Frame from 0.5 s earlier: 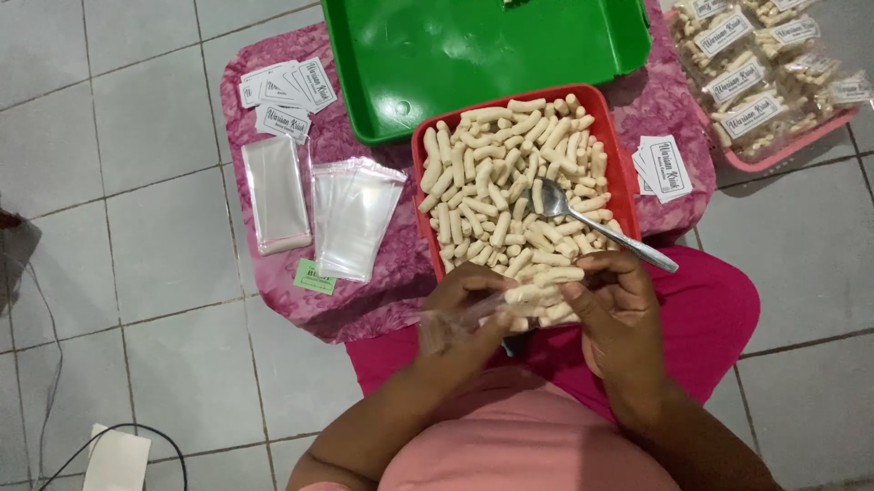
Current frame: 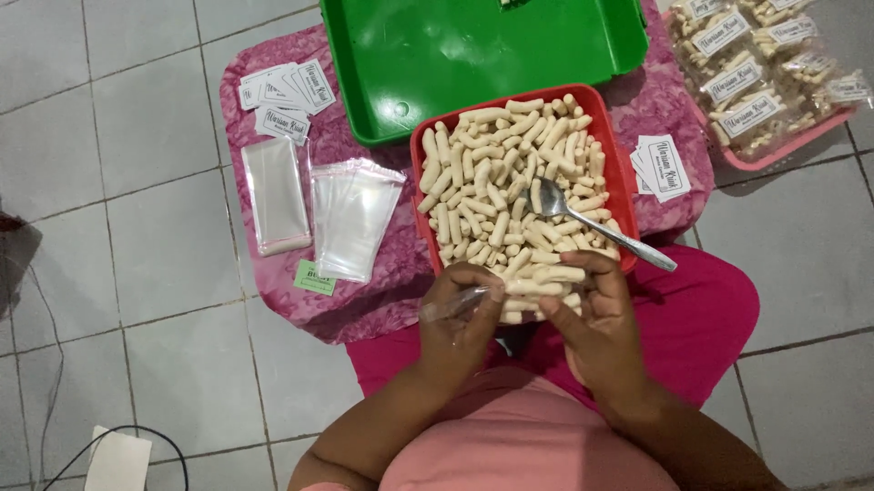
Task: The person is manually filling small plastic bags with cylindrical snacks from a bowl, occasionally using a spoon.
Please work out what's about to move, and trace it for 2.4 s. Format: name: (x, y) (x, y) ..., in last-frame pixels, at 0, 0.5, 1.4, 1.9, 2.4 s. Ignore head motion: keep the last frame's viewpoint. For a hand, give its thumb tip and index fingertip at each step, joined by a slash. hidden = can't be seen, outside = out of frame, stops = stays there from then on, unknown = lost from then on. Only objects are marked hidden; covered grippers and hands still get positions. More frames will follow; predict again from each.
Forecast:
left hand: (500, 291)/(491, 284) (516, 296)/(509, 286) (517, 291)/(504, 287) (518, 299)/(507, 291) (517, 308)/(513, 287)
right hand: (538, 303)/(565, 256) (534, 306)/(563, 253) (530, 308)/(548, 258) (535, 324)/(561, 256) (557, 301)/(579, 265)

